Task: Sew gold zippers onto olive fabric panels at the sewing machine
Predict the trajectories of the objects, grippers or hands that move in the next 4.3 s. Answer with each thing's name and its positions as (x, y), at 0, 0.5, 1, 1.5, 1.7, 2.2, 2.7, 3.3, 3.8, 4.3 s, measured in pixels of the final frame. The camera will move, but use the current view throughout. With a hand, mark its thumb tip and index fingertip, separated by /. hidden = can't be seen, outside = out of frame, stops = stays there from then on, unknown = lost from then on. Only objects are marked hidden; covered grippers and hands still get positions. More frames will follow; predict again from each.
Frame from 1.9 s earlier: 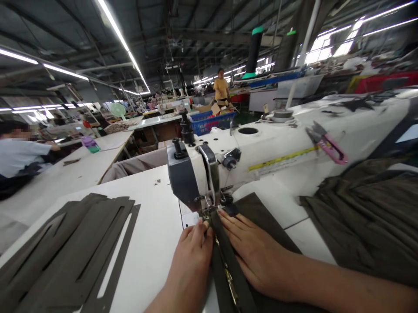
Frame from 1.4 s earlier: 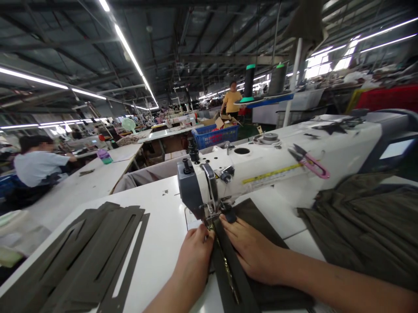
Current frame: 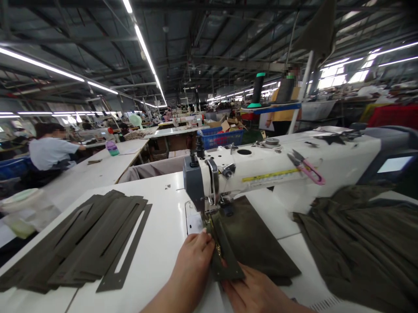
olive fabric panel with gold zipper: (247, 241) (240, 229) (239, 224) (236, 216) (236, 214) (232, 222) (232, 226) (231, 227) (235, 221) (237, 219)
left hand: (212, 250)/(218, 242) (207, 235)/(213, 230) (201, 231)/(212, 227) (205, 237)/(213, 234) (207, 239)/(214, 236) (221, 253)/(224, 248) (221, 251)/(221, 258) (222, 252)/(222, 259) (214, 261)/(222, 251) (214, 253)/(219, 255)
right hand: (231, 283)/(217, 281) (221, 257)/(214, 260) (218, 248)/(212, 250) (219, 241)/(213, 236) (217, 231)/(215, 233) (220, 221)/(218, 228) (217, 220)/(220, 224) unknown

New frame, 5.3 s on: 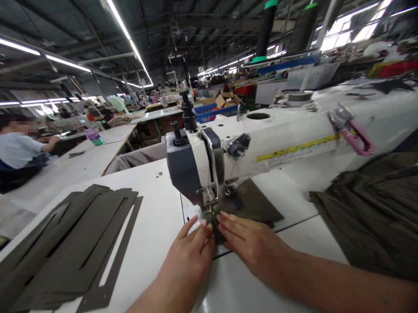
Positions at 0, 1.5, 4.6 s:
olive fabric panel with gold zipper: (243, 210) (233, 202) (270, 247)
left hand: (211, 242)/(217, 243) (207, 222)/(213, 224) (216, 243)/(223, 237)
right hand: (226, 236)/(215, 229) (218, 217)/(210, 221) (244, 191)/(248, 194)

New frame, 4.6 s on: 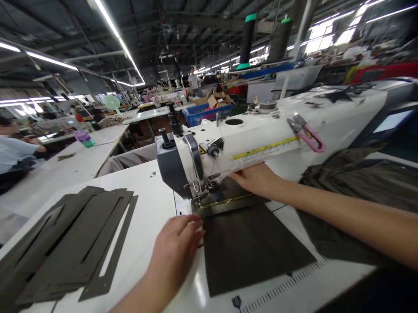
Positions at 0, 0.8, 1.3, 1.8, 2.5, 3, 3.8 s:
olive fabric panel with gold zipper: (248, 230) (240, 227) (244, 229) (239, 227) stops
left hand: (204, 230)/(210, 225) (198, 220)/(202, 214) (198, 217)/(203, 214) (196, 215)/(201, 214) stops
right hand: (229, 186)/(232, 188) (208, 223)/(205, 219) (211, 218)/(202, 207) (208, 226)/(205, 222) (209, 217)/(202, 208) stops

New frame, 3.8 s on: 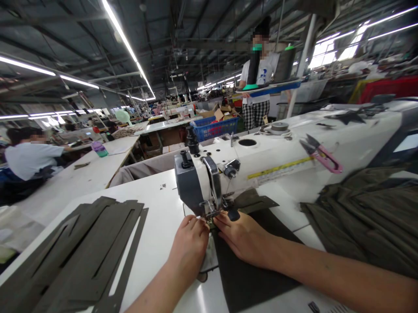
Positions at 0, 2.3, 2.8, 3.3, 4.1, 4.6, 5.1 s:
olive fabric panel with gold zipper: (253, 248) (241, 265) (247, 260) (254, 276) (258, 269) (258, 266) (252, 256)
left hand: (207, 229)/(210, 232) (211, 243)/(218, 241) (205, 238)/(209, 239) (210, 291)/(224, 276) (210, 270)/(224, 247) (211, 271)/(222, 252) (202, 267)/(207, 234)

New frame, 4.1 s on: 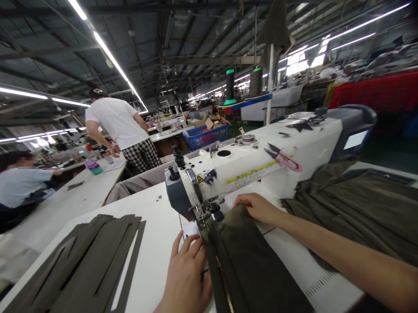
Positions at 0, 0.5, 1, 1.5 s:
olive fabric panel with gold zipper: (248, 265) (248, 263) (242, 254) (241, 254)
left hand: (205, 272)/(217, 249) (206, 272)/(215, 253) (200, 271)/(202, 239) (203, 274)/(210, 245)
right hand: (241, 211)/(231, 210) (235, 206)/(239, 209) (218, 243)/(205, 232) (218, 251)/(205, 240)

